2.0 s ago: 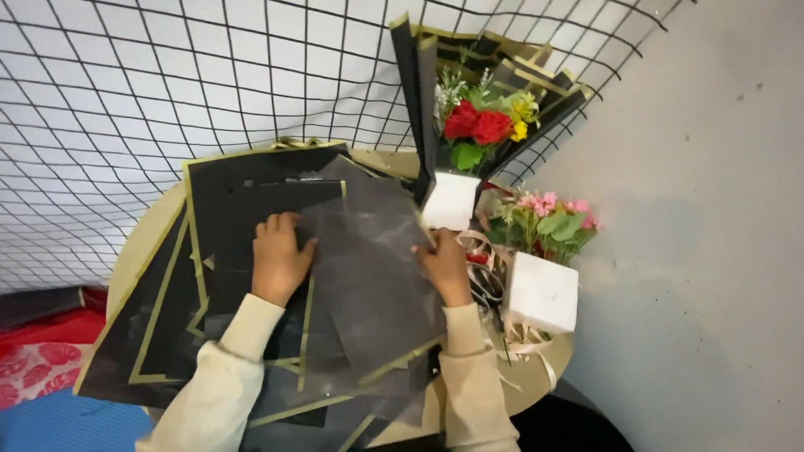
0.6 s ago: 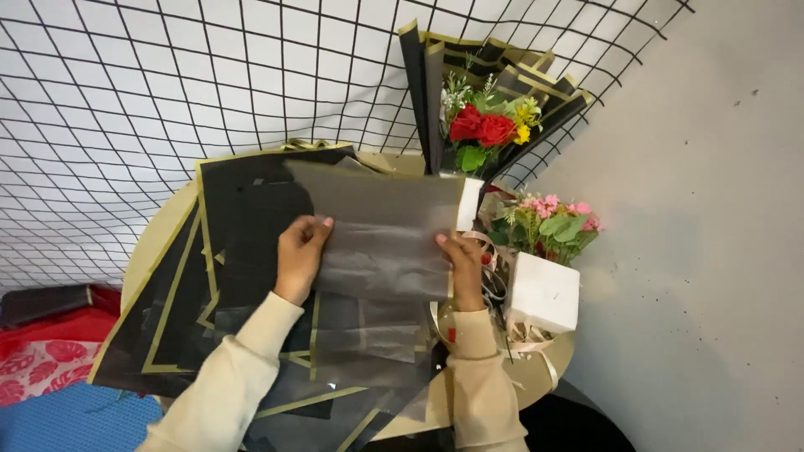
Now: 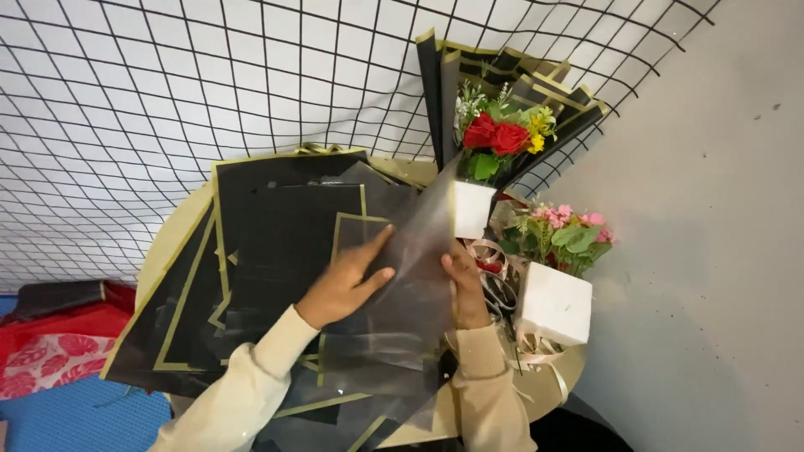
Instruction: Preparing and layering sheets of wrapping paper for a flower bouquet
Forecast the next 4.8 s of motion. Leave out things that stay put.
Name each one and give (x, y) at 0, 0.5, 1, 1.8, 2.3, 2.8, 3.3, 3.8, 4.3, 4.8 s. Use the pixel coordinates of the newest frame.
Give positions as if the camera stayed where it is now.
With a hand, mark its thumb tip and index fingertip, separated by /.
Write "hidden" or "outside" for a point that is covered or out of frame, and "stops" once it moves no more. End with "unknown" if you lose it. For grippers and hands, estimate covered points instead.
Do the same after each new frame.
translucent grey wrapping sheet with gold edge: (415, 257) (387, 240) (383, 242) (402, 231) (409, 219) (404, 228) (403, 224) stops
left hand: (393, 271)/(395, 227) (373, 247)/(370, 234) (370, 245)/(350, 215) (387, 213)/(368, 197) (391, 197)/(381, 186) (393, 229)/(386, 221) (388, 231)/(381, 231) stops
right hand: (438, 250)/(430, 229) (379, 292)/(385, 295) (388, 277)/(425, 243) (395, 282)/(426, 235) (400, 274)/(416, 242) (413, 245)/(432, 223) (339, 305)/(333, 304) (329, 323)/(323, 317) (328, 323)/(322, 321) (362, 309)/(365, 308)

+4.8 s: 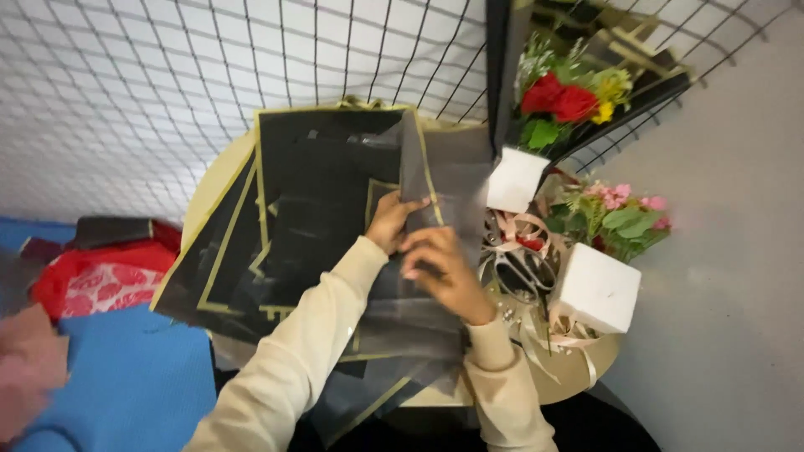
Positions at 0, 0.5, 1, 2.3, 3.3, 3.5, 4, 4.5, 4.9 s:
translucent grey wrapping sheet with gold edge: (445, 188) (442, 204) (441, 204) (439, 200) (428, 190) (428, 194) (453, 191) (420, 186) (426, 196)
left hand: (436, 197)/(428, 194) (435, 201)/(427, 196) (435, 201)/(428, 197) (432, 199)/(426, 196) (424, 188)/(409, 173) (421, 188)/(405, 172) (451, 198)/(434, 190) (400, 170)/(397, 168) (424, 220)/(399, 174)
right hand: (402, 273)/(404, 273) (453, 194)/(450, 198) (438, 186)/(439, 193) (437, 200)/(437, 195) (427, 221)/(442, 202) (431, 221)/(445, 211) (430, 208)/(478, 178) (447, 217)/(474, 202) (521, 166)/(555, 174)

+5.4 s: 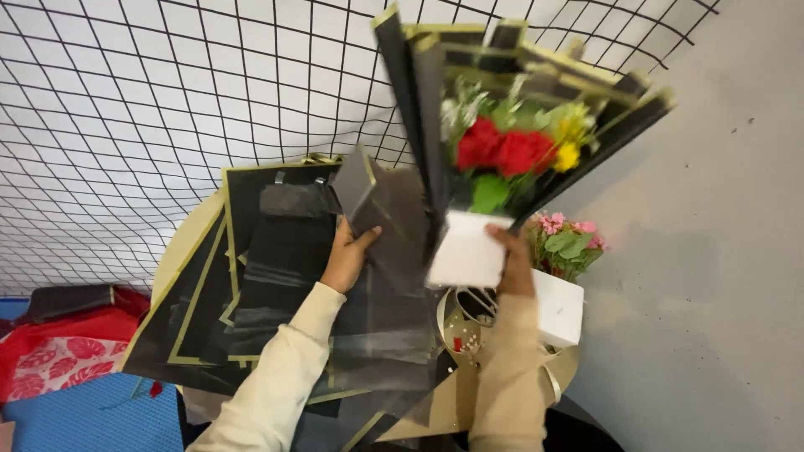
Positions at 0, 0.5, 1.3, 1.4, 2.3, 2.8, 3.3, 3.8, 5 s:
translucent grey wrapping sheet with gold edge: (387, 220) (370, 220) (371, 206) (370, 196) (357, 96) (356, 101) (353, 106) (356, 106) (340, 206)
red rose bouquet in black wrap with foam base: (502, 151) (449, 188) (458, 203) (451, 207) (430, 215) (432, 221) (432, 220) (432, 218) (372, 226)
left hand: (381, 229)/(376, 201) (336, 186)/(359, 178) (359, 166)/(383, 167) (345, 167)/(379, 167) (288, 189)/(331, 183) (270, 191)/(319, 179) (244, 178)/(300, 162) (297, 105)/(362, 87) (479, 248)/(484, 226)
right hand: (484, 231)/(490, 218) (448, 259)/(446, 256) (455, 271)/(464, 235) (449, 272)/(461, 234) (426, 283)/(446, 237) (429, 287)/(446, 243) (426, 282)/(445, 237) (428, 282)/(443, 240) (413, 265)/(415, 246)

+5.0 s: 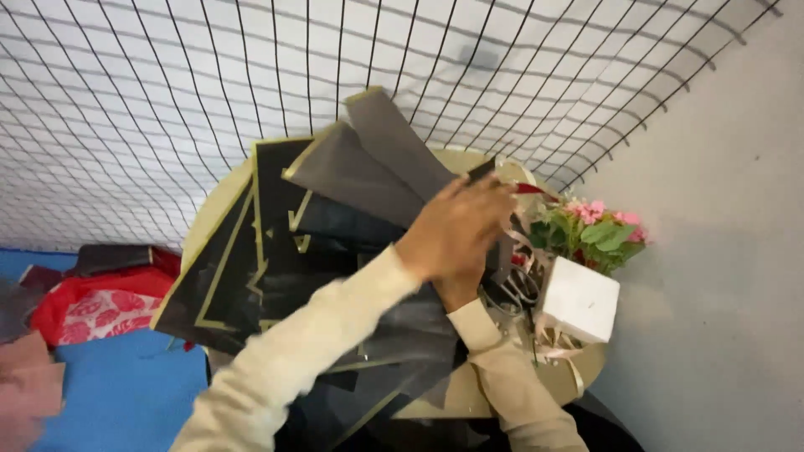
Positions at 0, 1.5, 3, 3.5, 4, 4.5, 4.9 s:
translucent grey wrapping sheet with gold edge: (364, 178) (358, 212) (351, 203) stops
red rose bouquet in black wrap with foam base: (396, 201) (381, 221) stops
left hand: (508, 229)/(516, 206) (461, 226)/(466, 213) (450, 212)/(459, 204) (448, 212)/(460, 202) (449, 213)/(459, 203) (453, 227)/(460, 204) (450, 241)/(461, 203)
right hand: (436, 244)/(440, 224) (355, 331)/(369, 317) (454, 241)/(448, 240) (452, 248)/(449, 243) (448, 247)/(450, 242) (461, 248)/(464, 236) (457, 248)/(466, 232)

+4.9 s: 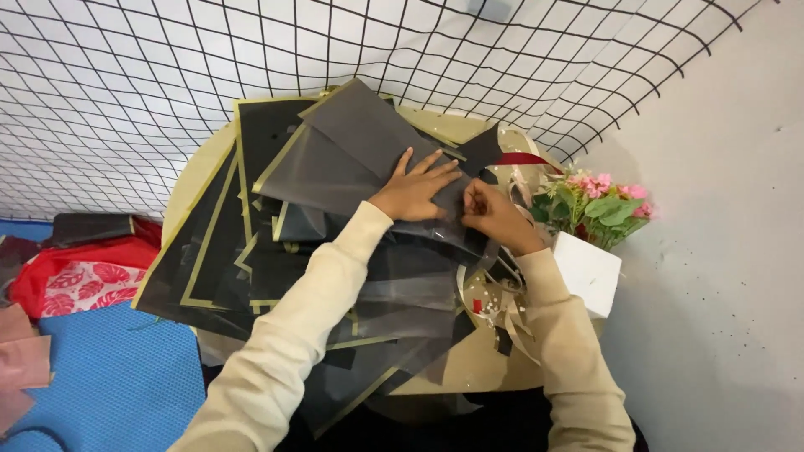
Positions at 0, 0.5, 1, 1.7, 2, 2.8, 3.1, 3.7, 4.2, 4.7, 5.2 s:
left hand: (449, 214)/(461, 174) (445, 210)/(460, 174) (447, 215)/(459, 177) (433, 137)/(447, 129) (420, 123)/(437, 117) (437, 147)/(446, 135) (460, 195)/(469, 178) (456, 205)/(465, 185) (455, 199)/(460, 178) (401, 139)/(386, 129) (450, 169)/(445, 151)
right hand: (456, 222)/(466, 205) (453, 221)/(463, 207) (453, 228)/(462, 207) (355, 281)/(350, 278) (345, 280)/(343, 262) (363, 292)/(370, 292) (492, 212)/(484, 214) (478, 193)/(495, 167) (456, 230)/(491, 175) (449, 240)/(481, 182) (447, 242)/(479, 184)

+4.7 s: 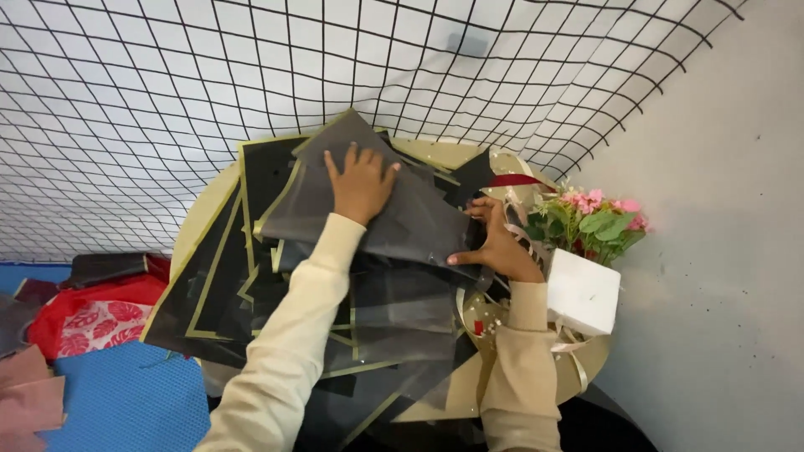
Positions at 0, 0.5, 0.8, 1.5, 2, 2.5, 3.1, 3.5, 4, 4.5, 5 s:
translucent grey wrapping sheet with gold edge: (349, 207) (341, 205) (348, 207) (347, 203) (344, 205) (365, 143) (351, 147) (347, 149) stops
red rose bouquet in black wrap with foam base: (374, 226) (372, 222) (373, 225) (373, 224) (373, 225) (395, 156) (384, 153) (377, 154) stops
left hand: (396, 167)/(382, 159) (444, 192)/(438, 176) (468, 236)/(469, 211) (429, 271)/(472, 209) (423, 280)/(478, 221) (482, 223)/(498, 224) (453, 233)/(457, 208) (433, 225)/(451, 208) (430, 226)/(448, 215) stops
right hand: (446, 261)/(474, 204) (444, 263)/(472, 205) (456, 257)/(476, 206) (448, 262)/(477, 207) (461, 238)/(482, 201) (479, 224)/(519, 186) (448, 229)/(479, 199) (468, 222)/(485, 205) (461, 202)/(463, 197) (463, 207)/(468, 201) (466, 204)/(474, 197)

